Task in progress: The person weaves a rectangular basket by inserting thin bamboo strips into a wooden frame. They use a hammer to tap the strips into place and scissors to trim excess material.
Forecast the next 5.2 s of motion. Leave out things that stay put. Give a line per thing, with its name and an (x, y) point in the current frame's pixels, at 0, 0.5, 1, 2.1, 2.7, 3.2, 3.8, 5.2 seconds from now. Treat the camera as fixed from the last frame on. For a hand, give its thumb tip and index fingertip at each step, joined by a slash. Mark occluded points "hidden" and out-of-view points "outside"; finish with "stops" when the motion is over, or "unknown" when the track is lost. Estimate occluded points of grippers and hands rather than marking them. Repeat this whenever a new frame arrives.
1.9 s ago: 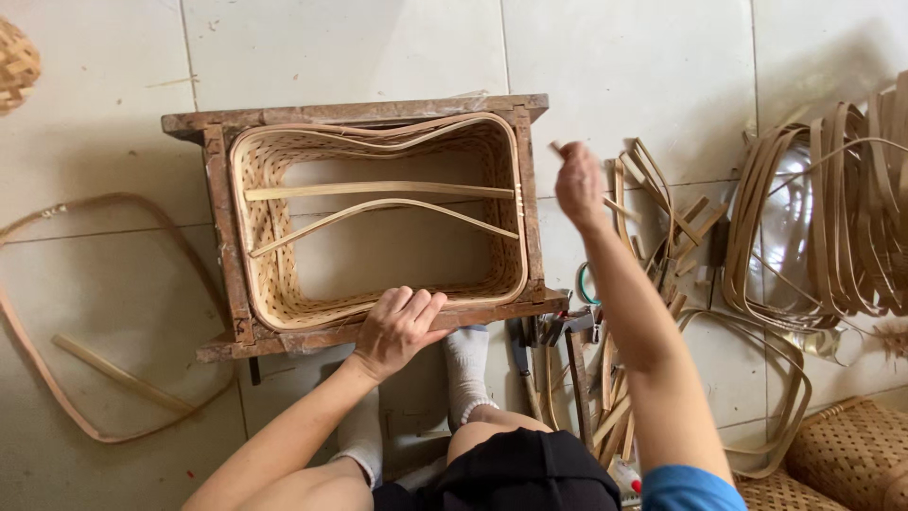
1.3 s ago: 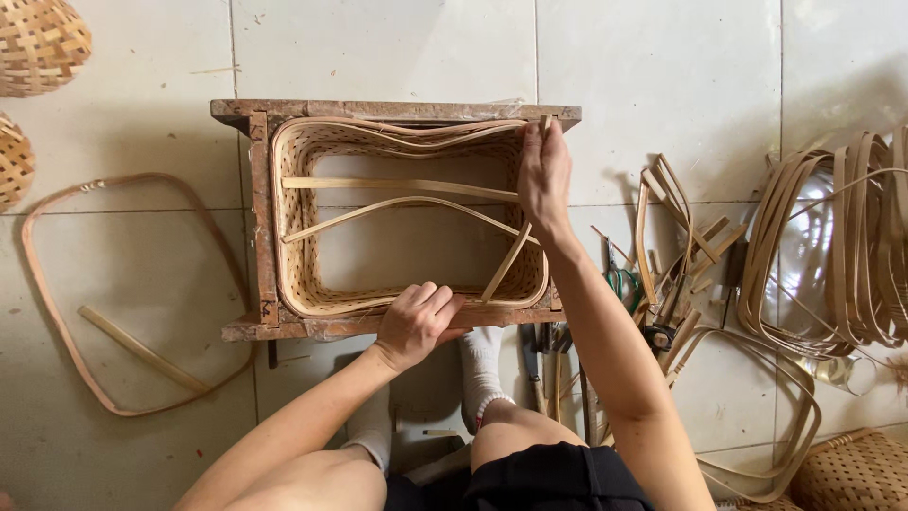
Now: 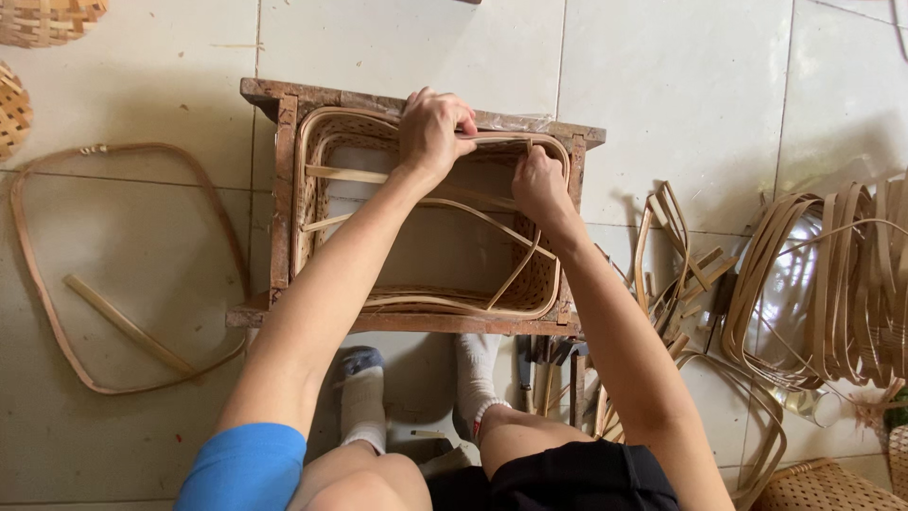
short bent bamboo strip: (538, 236) (537, 234) (537, 252) (532, 278) stops
short bent bamboo strip: (640, 258) (640, 258) (640, 258) (640, 258) (631, 271) (668, 237) (502, 249) (493, 237)
left hand: (473, 136)/(468, 136) (475, 132)/(468, 133) (467, 159)/(462, 123) (423, 358)/(429, 320) (435, 359)/(430, 317) (436, 360)/(431, 321) (441, 358)/(426, 324) (459, 133)/(461, 131)
right hand: (524, 157)/(526, 173) (516, 155)/(523, 164) (513, 162)/(527, 162) (451, 358)/(442, 317) (635, 222)/(651, 222) (706, 126)/(689, 131) (506, 159)/(498, 168) (473, 177)/(484, 166)

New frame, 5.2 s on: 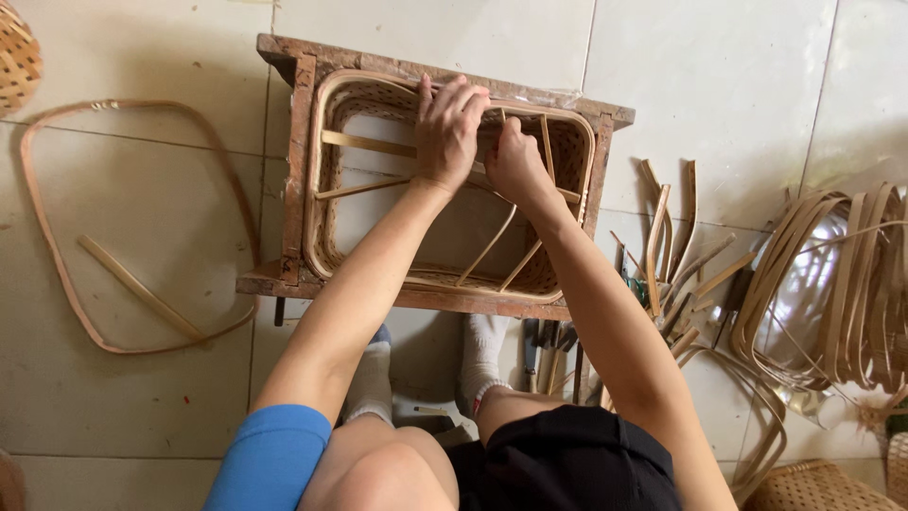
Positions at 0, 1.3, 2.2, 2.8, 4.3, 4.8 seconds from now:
wooden-handled hammer: (606, 397) (593, 373) (699, 343) (737, 239) (404, 309) (410, 344)
left hand: (483, 104)/(485, 102) (472, 127)/(452, 94) (474, 127)/(451, 98) (482, 128)/(455, 102) (475, 131)/(464, 101) (475, 130)/(463, 97)
right hand: (494, 150)/(506, 139) (575, 369)/(594, 358) (609, 315)/(562, 282) (622, 197)/(583, 161) (399, 301)/(382, 252) (399, 324)/(377, 273)

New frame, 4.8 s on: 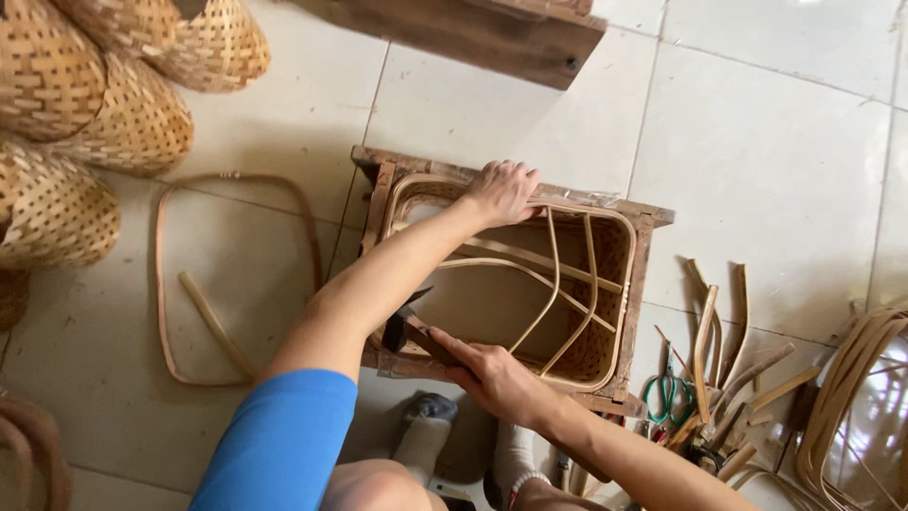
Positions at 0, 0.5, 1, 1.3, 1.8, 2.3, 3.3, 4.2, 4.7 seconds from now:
wooden-handled hammer: (475, 372) (756, 359) (711, 416) stops
left hand: (536, 207)/(528, 179) (513, 206)/(516, 194) (509, 206)/(512, 193) (510, 207)/(514, 192) (502, 204)/(509, 193) (506, 194)/(508, 190) (450, 131)/(476, 142) (399, 238)/(374, 188) (400, 235)/(371, 184)
right hand: (453, 370)/(440, 320) (680, 355)/(710, 334) (666, 329)/(691, 317) (557, 219)/(571, 177) (525, 208)/(529, 167) (526, 204)/(528, 165) (443, 378)/(448, 340) (392, 222)/(392, 224) (446, 231)/(445, 204)

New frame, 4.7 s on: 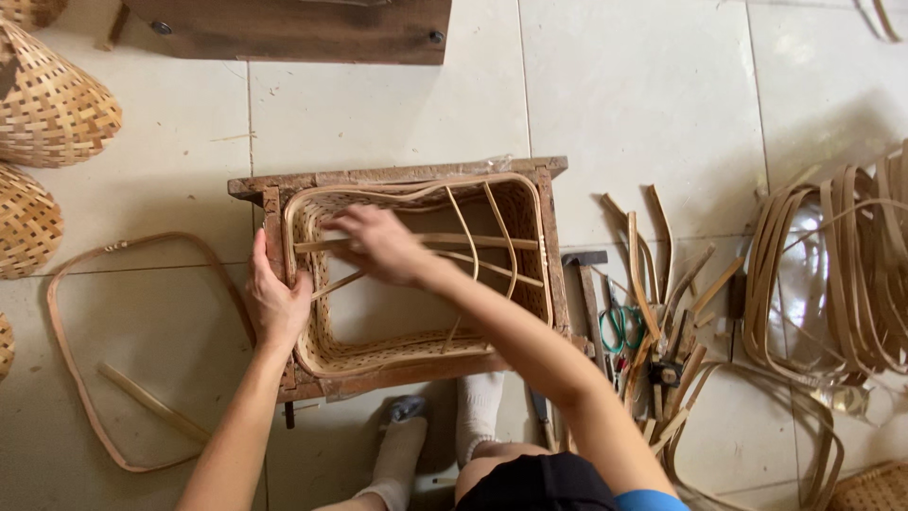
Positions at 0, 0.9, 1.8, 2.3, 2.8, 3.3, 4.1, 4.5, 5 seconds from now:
wooden-handled hammer: (590, 312) (615, 294) (578, 263) (499, 324) (406, 349) (597, 279) (585, 280) stops
long flat bamboo strip: (423, 238) (423, 238) (423, 238) (423, 238) (423, 238) (423, 238) (429, 236) (414, 218) (409, 207)
left hand: (302, 267)/(252, 227) (422, 201)/(402, 171) (431, 197)/(413, 170) (428, 202)/(417, 166) (419, 204)/(424, 166) (333, 171)/(324, 149) (256, 244)/(256, 232) (247, 247)/(246, 233) (255, 247)/(252, 236)
right hand: (341, 251)/(333, 223) (608, 304)/(613, 304) (582, 253)/(593, 253) (498, 331)/(494, 317) (406, 370)/(384, 324) (582, 291)/(591, 260) (309, 239)/(313, 234) (274, 256)/(306, 256) (273, 259)/(298, 252)

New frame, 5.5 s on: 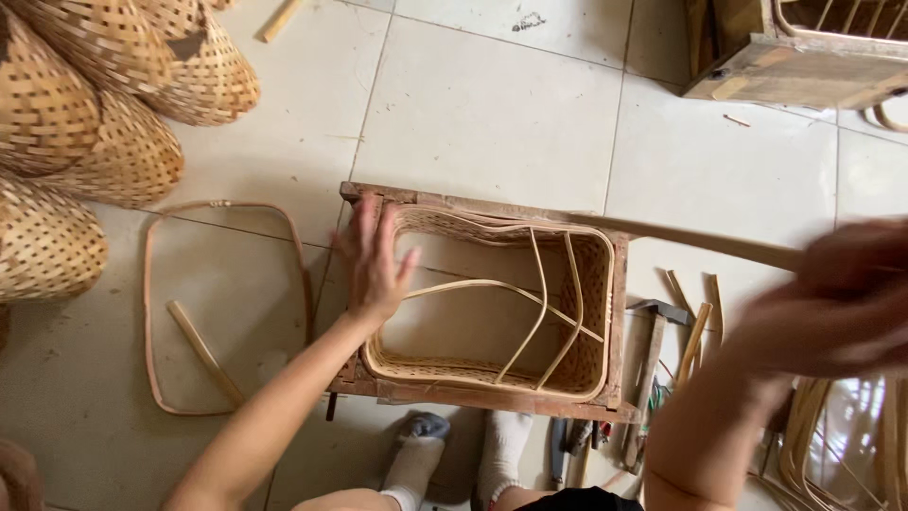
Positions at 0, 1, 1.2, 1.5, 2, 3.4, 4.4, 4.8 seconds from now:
long flat bamboo strip: (738, 248) (710, 323) stops
long arched bamboo strip: (490, 282) (504, 287) (507, 287) (508, 287) (516, 288) (495, 297) (484, 301) (486, 299)
left hand: (424, 243)/(396, 201) (514, 248)/(526, 198) (420, 271)/(391, 231) (395, 288)/(374, 253) (401, 292)/(382, 256) (524, 238)/(509, 209) (530, 239)/(518, 217) (533, 239)/(520, 215)
right hand: (790, 229)/(750, 220) (413, 298)/(403, 285) (409, 309)/(420, 303) (395, 311)/(407, 295) (401, 310)/(417, 304) (392, 252)/(365, 261) (387, 267)/(376, 259) (393, 287)/(395, 264)

